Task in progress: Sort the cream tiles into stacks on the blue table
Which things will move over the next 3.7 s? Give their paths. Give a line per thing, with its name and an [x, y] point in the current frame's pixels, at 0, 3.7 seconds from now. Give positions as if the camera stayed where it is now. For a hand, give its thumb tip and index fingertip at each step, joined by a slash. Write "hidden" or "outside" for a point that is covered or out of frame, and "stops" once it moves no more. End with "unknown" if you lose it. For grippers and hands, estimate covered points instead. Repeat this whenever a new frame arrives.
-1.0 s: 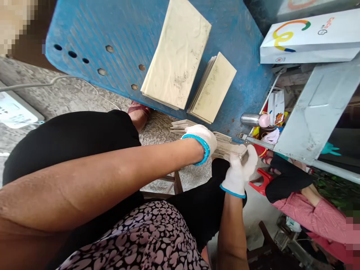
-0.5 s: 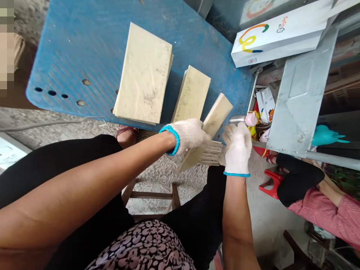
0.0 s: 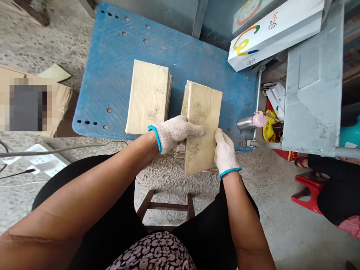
narrow cream tile: [202, 127] [195, 109]
left hand: [209, 133]/[210, 128] [188, 109]/[186, 110]
right hand: [220, 128]/[210, 130] [243, 126]/[233, 129]

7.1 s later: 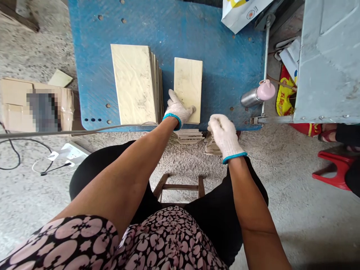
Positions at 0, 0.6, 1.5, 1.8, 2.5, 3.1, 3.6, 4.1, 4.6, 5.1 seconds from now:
left hand: [193, 110]/[172, 89] [194, 111]/[172, 90] [193, 106]/[173, 90] [193, 107]/[172, 92] [193, 110]/[175, 91] [193, 106]/[175, 91] [194, 109]/[175, 93] [192, 107]/[172, 90] [193, 107]/[173, 89] [193, 115]/[179, 101]
right hand: [211, 117]/[208, 119] [190, 154]/[189, 142] [186, 157]/[188, 142] [186, 154]/[189, 147] [188, 150]/[190, 147] [188, 152]/[190, 151] [191, 149]/[191, 148] [190, 150]/[190, 149] [188, 150]/[190, 150] [194, 145]/[194, 145]

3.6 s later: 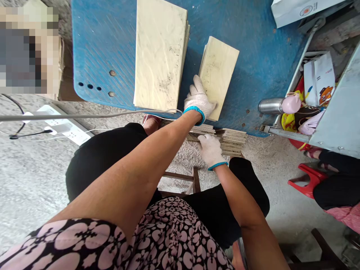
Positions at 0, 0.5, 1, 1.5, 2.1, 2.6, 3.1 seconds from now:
narrow cream tile: [198, 138] [198, 139] [198, 139] [202, 143] [236, 141] [224, 128] [223, 111]
left hand: [215, 104]/[198, 80] [213, 101]/[197, 77] [214, 102]/[198, 76] [217, 113]/[203, 92] [218, 139]/[216, 135] [220, 124]/[218, 126] [216, 115]/[218, 117]
right hand: [199, 144]/[200, 143] [198, 144]/[198, 144] [197, 145]/[197, 144] [207, 143]/[206, 142] [267, 143]/[258, 138] [268, 116]/[269, 113] [213, 119]/[234, 105]

